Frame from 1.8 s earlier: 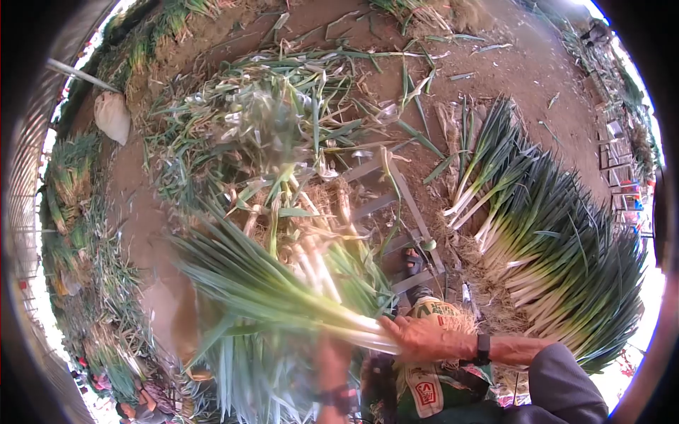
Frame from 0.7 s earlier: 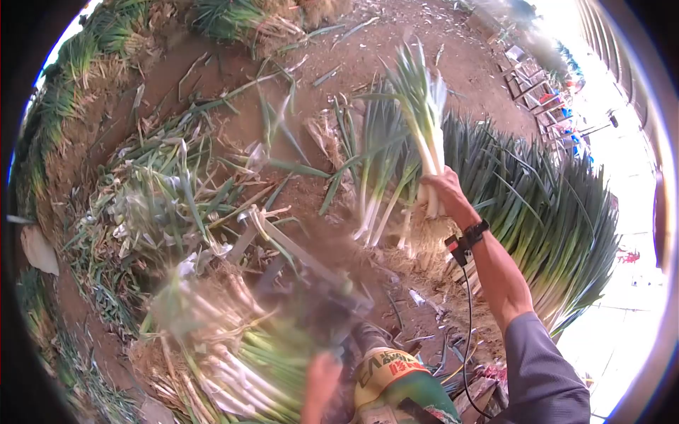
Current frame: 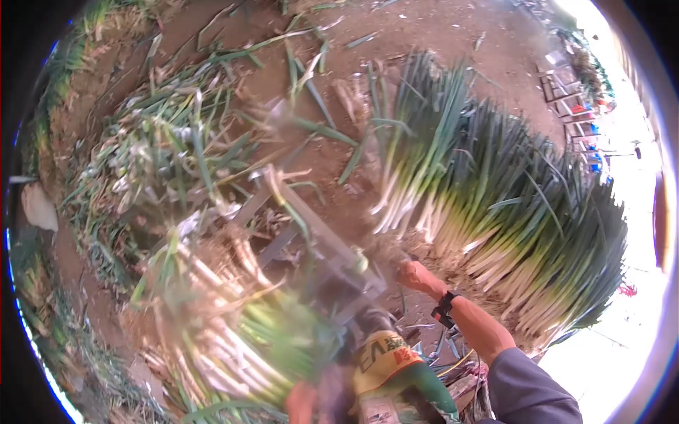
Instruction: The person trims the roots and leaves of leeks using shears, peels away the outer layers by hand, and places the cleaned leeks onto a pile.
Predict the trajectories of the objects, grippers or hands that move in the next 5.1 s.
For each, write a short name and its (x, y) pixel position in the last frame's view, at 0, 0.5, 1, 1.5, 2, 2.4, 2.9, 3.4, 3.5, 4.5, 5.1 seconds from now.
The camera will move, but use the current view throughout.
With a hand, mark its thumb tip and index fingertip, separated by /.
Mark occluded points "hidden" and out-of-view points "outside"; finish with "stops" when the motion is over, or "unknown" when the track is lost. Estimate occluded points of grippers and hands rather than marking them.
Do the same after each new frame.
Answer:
dark metal shears: hidden (341, 273) (323, 275) (295, 361) (294, 393) (285, 378) (296, 382) (275, 391) (270, 390) outside (242, 405)
left hand: (313, 390)/(308, 383) (312, 400)/(303, 392) (302, 400)/(292, 392) (270, 377)/(275, 363) (282, 385)/(288, 375) (282, 389)/(270, 385) (287, 381)/(274, 379) (279, 401)/(267, 397) (278, 402)/(266, 398) (262, 407)/(247, 407) (256, 412)/(246, 404)
right hand: (395, 279)/(396, 275) (353, 287)/(356, 283) (335, 287)/(336, 279) (321, 375)/(320, 365) (319, 406)/(296, 382) (308, 388)/(283, 369) (325, 391)/(297, 372) (298, 400)/(278, 384) (289, 396)/(273, 385) outside/(288, 420) (264, 415)/(246, 399)

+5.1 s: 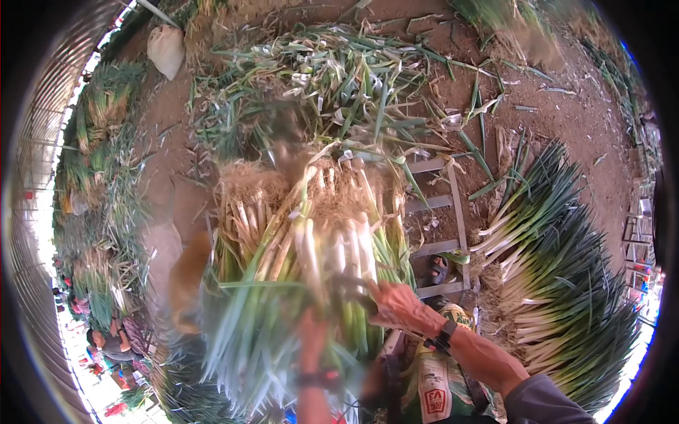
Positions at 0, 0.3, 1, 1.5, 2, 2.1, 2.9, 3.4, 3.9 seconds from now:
dark metal shears: (359, 294) (355, 297) (368, 335) (358, 336) (363, 354) (363, 358) (352, 332) (353, 298) (347, 273)
long peeled leek leaf: hidden hidden hidden hidden hidden hidden (293, 228) (270, 240) (253, 219)
left hand: (324, 321)/(317, 309) (325, 316)/(322, 314) (317, 319)/(307, 311) (303, 311)/(292, 304) (315, 321)/(306, 310) (310, 321)/(302, 310) (291, 311)/(285, 302) (241, 273)/(237, 257) (315, 312)/(304, 302)
right hand: (372, 313)/(371, 288) (367, 316)/(365, 288) (384, 358)/(380, 321) (370, 362)/(368, 323) (381, 374)/(377, 340) (381, 377)/(377, 344) (362, 356)/(365, 325) (355, 307)/(354, 289) (352, 295)/(360, 276)

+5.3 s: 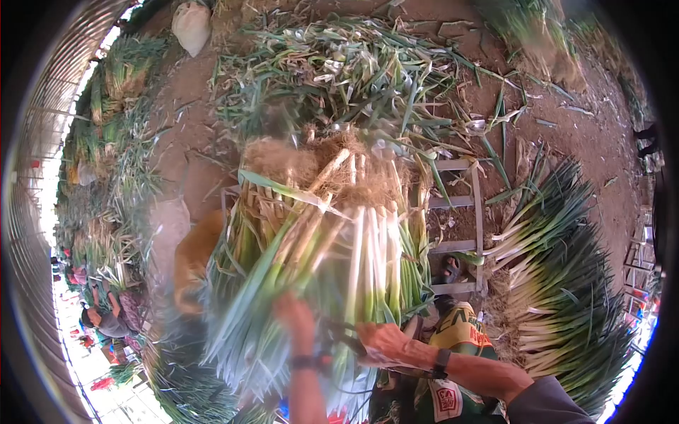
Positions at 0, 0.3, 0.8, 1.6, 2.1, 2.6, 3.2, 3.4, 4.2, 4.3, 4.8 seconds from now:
dark metal shears: (345, 335) (344, 337) (357, 311) (364, 266) (382, 315) (376, 278) (361, 314) (348, 323) (361, 313) (363, 314) (350, 330)
left hand: (300, 301)/(292, 292) (302, 300)/(292, 290) (310, 305)/(302, 293) (325, 308)/(316, 291) (327, 316)/(320, 301) (334, 326)/(330, 310) (298, 298)/(288, 288) (285, 288)/(278, 276) (300, 283)/(287, 279) (306, 284)/(293, 281) (296, 290)/(288, 288)
right hand: (360, 355)/(359, 331) (358, 347)/(347, 328) (365, 330)/(365, 308) (371, 284)/(372, 265) (389, 343)/(393, 309) (385, 304)/(381, 268) (372, 338)/(376, 308) (359, 344)/(362, 317) (363, 334)/(362, 303) (368, 337)/(366, 303) (359, 355)/(363, 325)

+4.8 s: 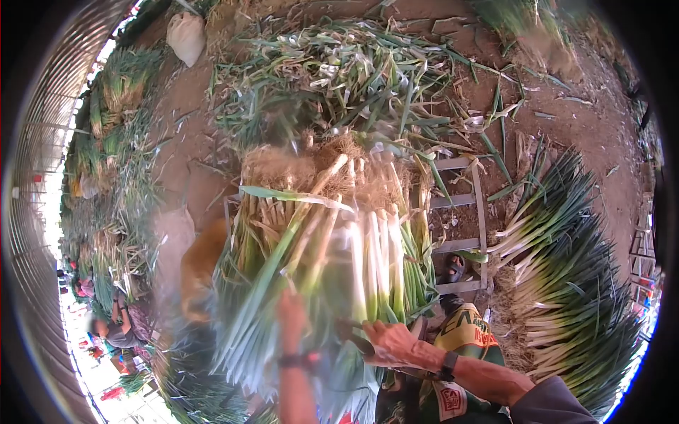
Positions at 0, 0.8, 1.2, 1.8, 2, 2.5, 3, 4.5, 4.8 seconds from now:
dark metal shears: (353, 334) (359, 263) (365, 281) (358, 316) (347, 334) (338, 300) (341, 264) (367, 277) (366, 296)
left hand: (301, 296)/(293, 294) (311, 298)/(302, 292) (313, 300)/(305, 288) (320, 333)/(319, 328) (276, 353)/(281, 357) (218, 339)/(208, 333) (287, 293)/(279, 285) (322, 310)/(313, 303) (341, 327)/(331, 315)
right hand: (363, 358)/(367, 328) (364, 284)/(369, 262) (377, 304)/(370, 270) (368, 341)/(374, 312) (358, 354)/(362, 328) (346, 311)/(334, 292) (345, 281)/(355, 264) (377, 304)/(373, 267) (376, 322)/(379, 290)

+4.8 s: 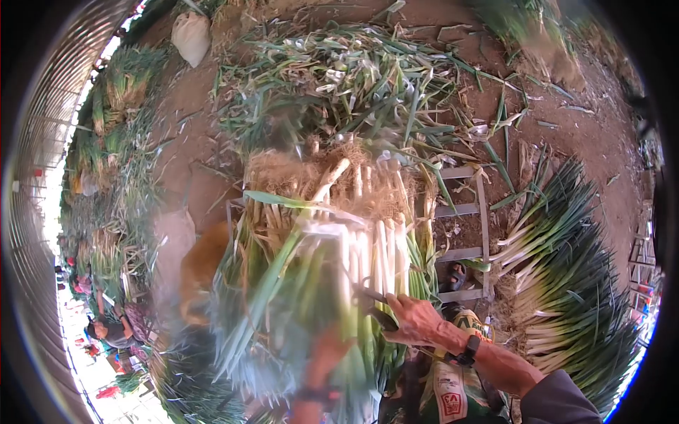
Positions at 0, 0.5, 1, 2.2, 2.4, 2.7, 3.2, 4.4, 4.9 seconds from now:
dark metal shears: (375, 306) (353, 303) (345, 331) (350, 330) (378, 331) (404, 301) (459, 269) (471, 252) (473, 264)
left hand: (346, 335)/(336, 323) (290, 265)/(279, 252) (299, 304)/(285, 288) (293, 351)/(297, 335) (312, 355)/(311, 343) (334, 333)/(321, 327) (349, 321)/(331, 310) (352, 316)/(331, 301) (344, 323)/(331, 315)
right hand: (384, 332)/(388, 300) (361, 328)/(357, 293) (356, 350)/(347, 320) (362, 342)/(357, 325) (387, 352)/(386, 323) (417, 327)/(421, 293) (463, 288)/(471, 262) (472, 267)/(475, 269) (443, 298)/(443, 289)

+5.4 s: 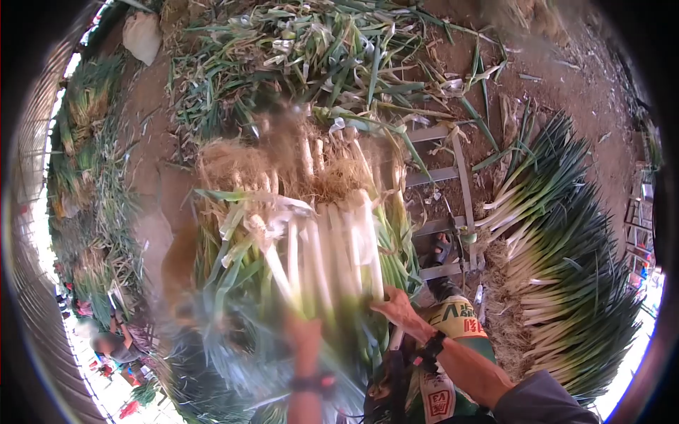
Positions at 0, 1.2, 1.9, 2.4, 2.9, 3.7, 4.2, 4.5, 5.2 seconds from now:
bunch of leeks with roots and loose skins: (331, 281) (332, 283) (328, 298) (326, 302) (312, 304) (245, 360) (279, 364) (291, 367) (325, 374)
left hand: (312, 321)/(294, 312) (335, 324)/(319, 304) (317, 341)/(309, 319) (329, 340)/(314, 322) (332, 356)/(309, 323) (278, 389)/(274, 369) (315, 416)/(317, 403) (334, 408)/(335, 394) (350, 404)/(349, 390)
right hand: (373, 304)/(376, 298) (348, 313)/(350, 298) (343, 336)/(351, 306) (333, 350)/(338, 329) (312, 361)/(323, 329) outside/(277, 403) (316, 413)/(328, 409) (323, 408)/(326, 402) (357, 339)/(358, 334)

